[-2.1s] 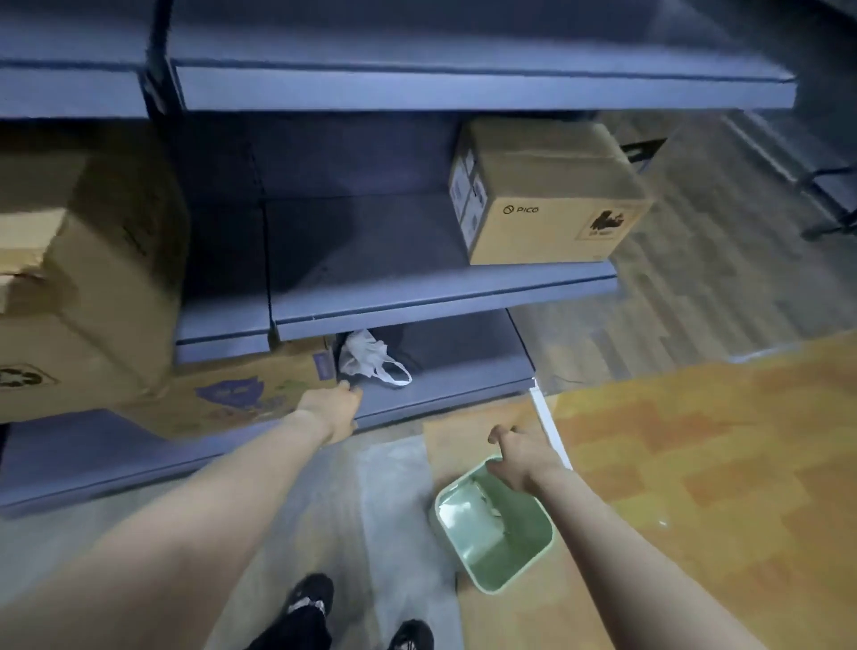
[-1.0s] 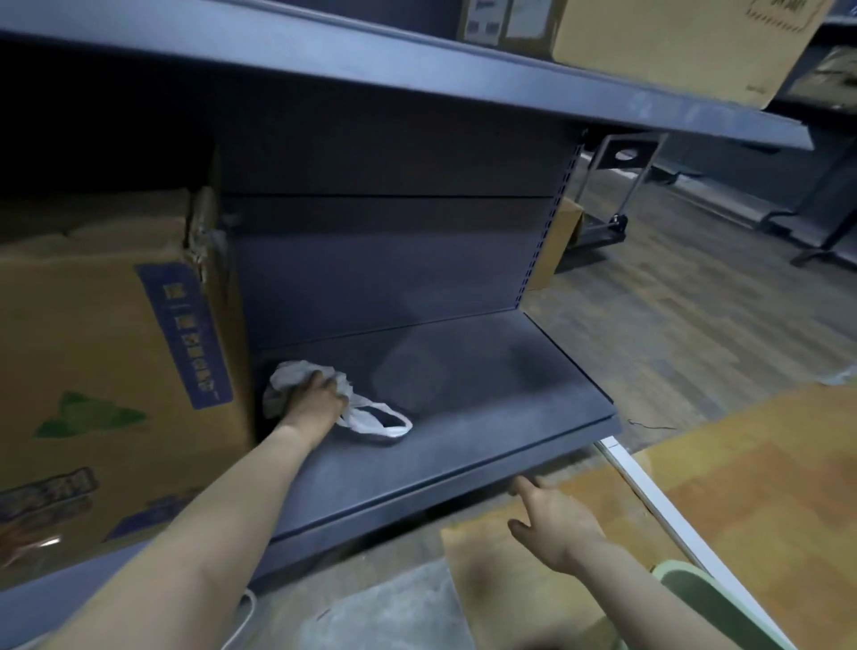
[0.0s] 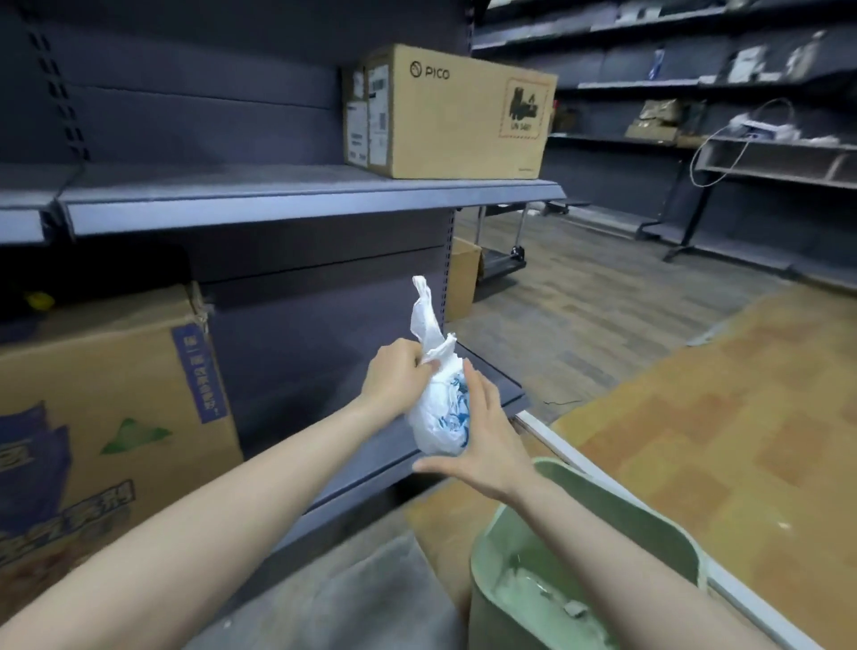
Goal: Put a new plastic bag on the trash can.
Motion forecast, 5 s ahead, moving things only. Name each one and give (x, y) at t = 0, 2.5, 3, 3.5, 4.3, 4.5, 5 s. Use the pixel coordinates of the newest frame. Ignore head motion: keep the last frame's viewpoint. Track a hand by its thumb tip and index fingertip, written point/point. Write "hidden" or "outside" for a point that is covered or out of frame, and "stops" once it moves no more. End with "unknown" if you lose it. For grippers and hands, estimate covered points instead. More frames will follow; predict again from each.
white plastic bag with blue print: (439, 395) (434, 438) (439, 415) (443, 423) (423, 419) (416, 428) (384, 387)
right hand: (412, 461)/(467, 356) (435, 413)/(448, 379) (514, 390)/(482, 396) (494, 358)/(474, 372) (523, 422)/(519, 431) (493, 364)/(559, 343) (484, 418)/(518, 422)

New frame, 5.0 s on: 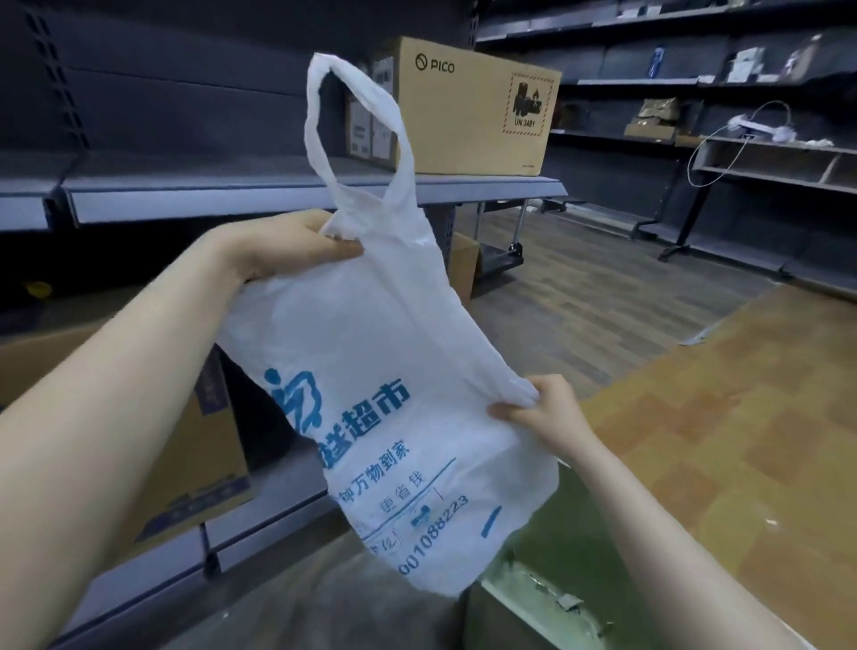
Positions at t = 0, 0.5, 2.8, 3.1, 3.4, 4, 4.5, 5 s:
white plastic bag with blue print: (388, 382) (446, 349) (589, 515) (580, 521) (570, 543) (569, 524) (561, 549) (567, 609)
left hand: (375, 248)/(387, 256) (459, 232)/(450, 246) (470, 475)/(480, 454) (471, 257)/(468, 247) (615, 485)/(620, 417) (492, 469)/(525, 467) (492, 585)/(498, 596) (510, 625)/(490, 616)
right hand: (487, 413)/(521, 418) (463, 351)/(460, 305) outside/(744, 593) (845, 445)/(856, 417) (559, 554)/(600, 472) (744, 589)/(651, 521) (670, 645)/outside outside

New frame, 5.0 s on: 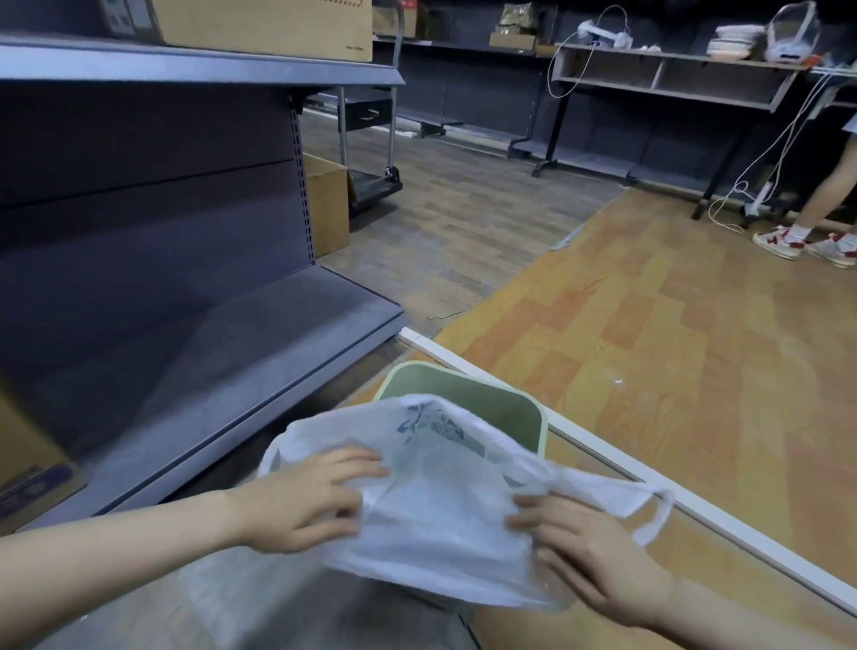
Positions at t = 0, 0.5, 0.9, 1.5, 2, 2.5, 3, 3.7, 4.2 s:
white plastic bag with blue print: (435, 493) (440, 480) (420, 463) (417, 460) (379, 433) (394, 426) (398, 423) (398, 414) (435, 390)
light green trash can: (449, 489) (449, 489) (412, 477) (375, 484) (377, 469) (357, 480) (371, 478) (373, 462) (400, 455)
left hand: (368, 524)/(353, 522) (358, 515)/(401, 436) (348, 419)/(373, 383) (380, 520)/(387, 472) (332, 487)/(299, 462) (374, 517)/(395, 440) (397, 475)/(383, 468) (465, 521)/(449, 466) (377, 464)/(362, 456)
right hand: (529, 547)/(522, 548) (518, 576)/(496, 462) (462, 551)/(461, 502) (479, 505)/(484, 476) (472, 497)/(455, 475) (443, 466)/(470, 472) (497, 423)/(493, 440) (517, 419)/(469, 417) (484, 467)/(479, 456)

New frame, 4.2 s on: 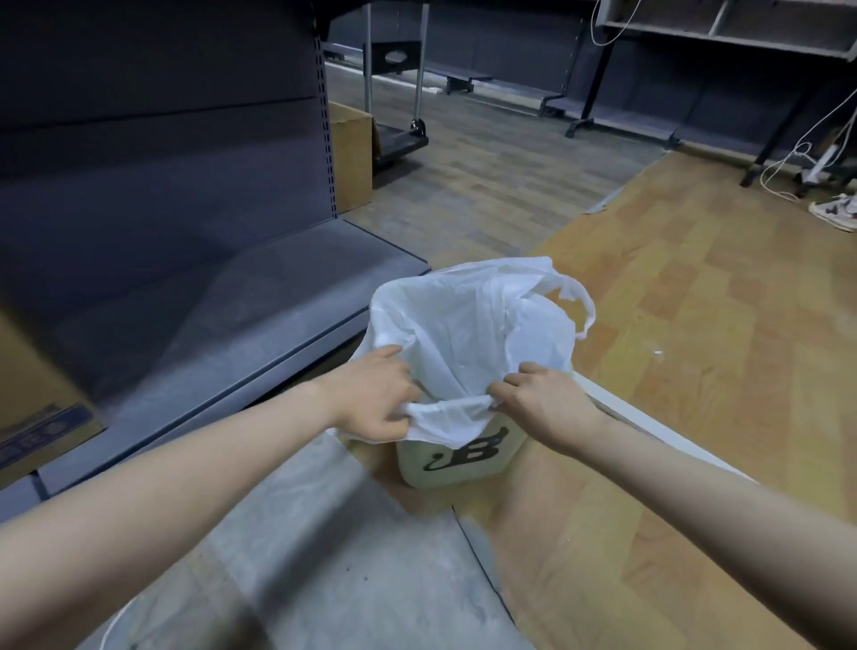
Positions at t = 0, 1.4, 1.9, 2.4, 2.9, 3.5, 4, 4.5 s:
white plastic bag with blue print: (471, 346) (467, 347) (461, 349) (474, 350) (484, 373) (479, 379) (474, 407) (491, 433)
light green trash can: (465, 395) (455, 401) (457, 394) (470, 391) (475, 400) (471, 402) (465, 423) (482, 450)
left hand: (412, 418)/(393, 410) (409, 388)/(383, 380) (455, 422)/(439, 418) (421, 396)/(406, 401) (436, 397)/(428, 396) (441, 414)/(431, 410) (511, 452)/(488, 421) (389, 373)/(406, 337)
right hand: (523, 429)/(521, 417) (571, 377)/(531, 365) (498, 421)/(509, 419) (569, 405)/(575, 395) (549, 422)/(560, 398) (538, 442)/(521, 389) (570, 394)/(541, 349) (563, 372)/(545, 336)

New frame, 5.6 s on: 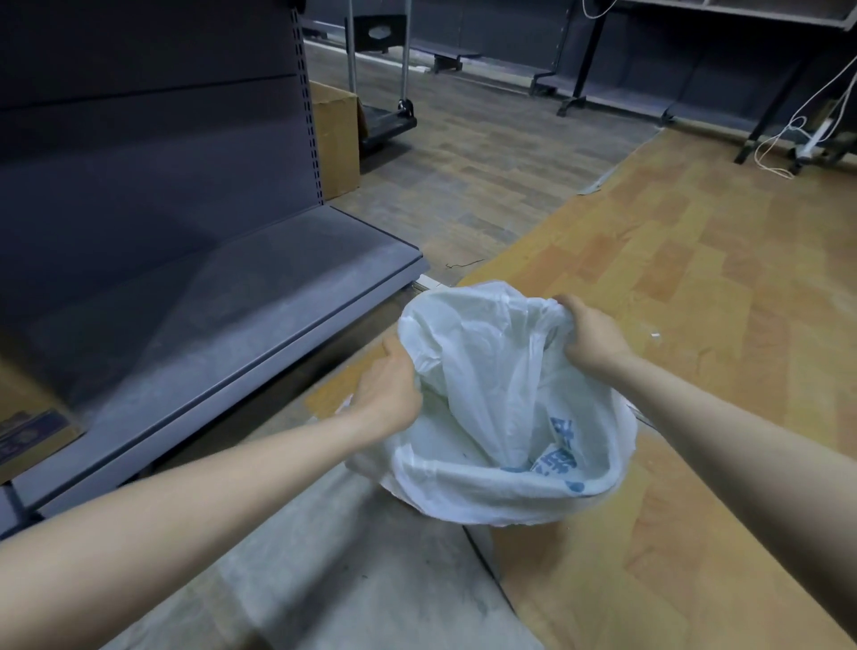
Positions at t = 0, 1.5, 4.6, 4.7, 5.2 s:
white plastic bag with blue print: (502, 406) (506, 403) (474, 408) (471, 412) (483, 404)
light green trash can: (498, 422) (502, 417) (466, 421) (462, 420) (477, 425)
left hand: (396, 377)/(394, 354) (449, 379)/(408, 347) (390, 333)/(377, 310) (418, 331)/(403, 304) (410, 449)/(383, 451)
right hand: (576, 339)/(556, 299) (604, 348)/(605, 335) (388, 446)/(381, 476) (391, 409)/(405, 447) (512, 507)/(507, 489)

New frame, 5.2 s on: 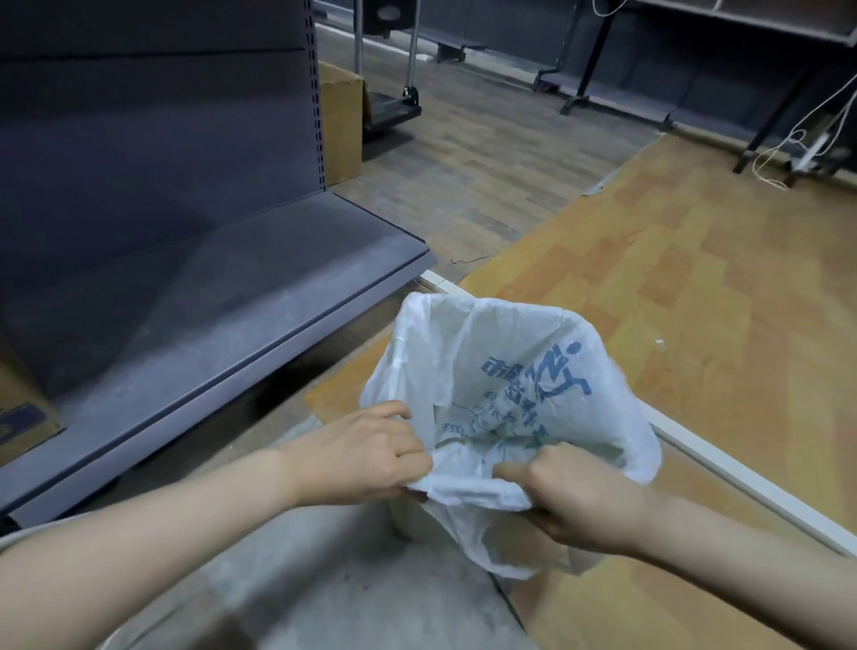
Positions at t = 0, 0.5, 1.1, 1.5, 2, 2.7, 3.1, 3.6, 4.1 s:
white plastic bag with blue print: (509, 413) (509, 406) (493, 401) (515, 398) (514, 342) (561, 435) (555, 434) (553, 419) (558, 433)
light green trash can: (502, 436) (505, 424) (493, 415) (512, 412) (514, 354) (562, 442) (553, 438) (554, 425) (560, 437)
left hand: (433, 460)/(402, 461) (383, 426)/(414, 395) (402, 476)/(420, 479) (411, 461)/(427, 478) (394, 397)/(413, 412) (422, 475)/(419, 493) (425, 470)/(415, 489) (429, 458)/(425, 475) (438, 469)/(423, 489)
right hand: (535, 523)/(531, 504) (554, 522)/(561, 505) (594, 488)/(575, 499) (609, 490)/(583, 496) (580, 452)/(554, 451) (488, 454)/(489, 422) (437, 480)/(443, 451) (446, 480)/(461, 451) (482, 448)/(485, 407)

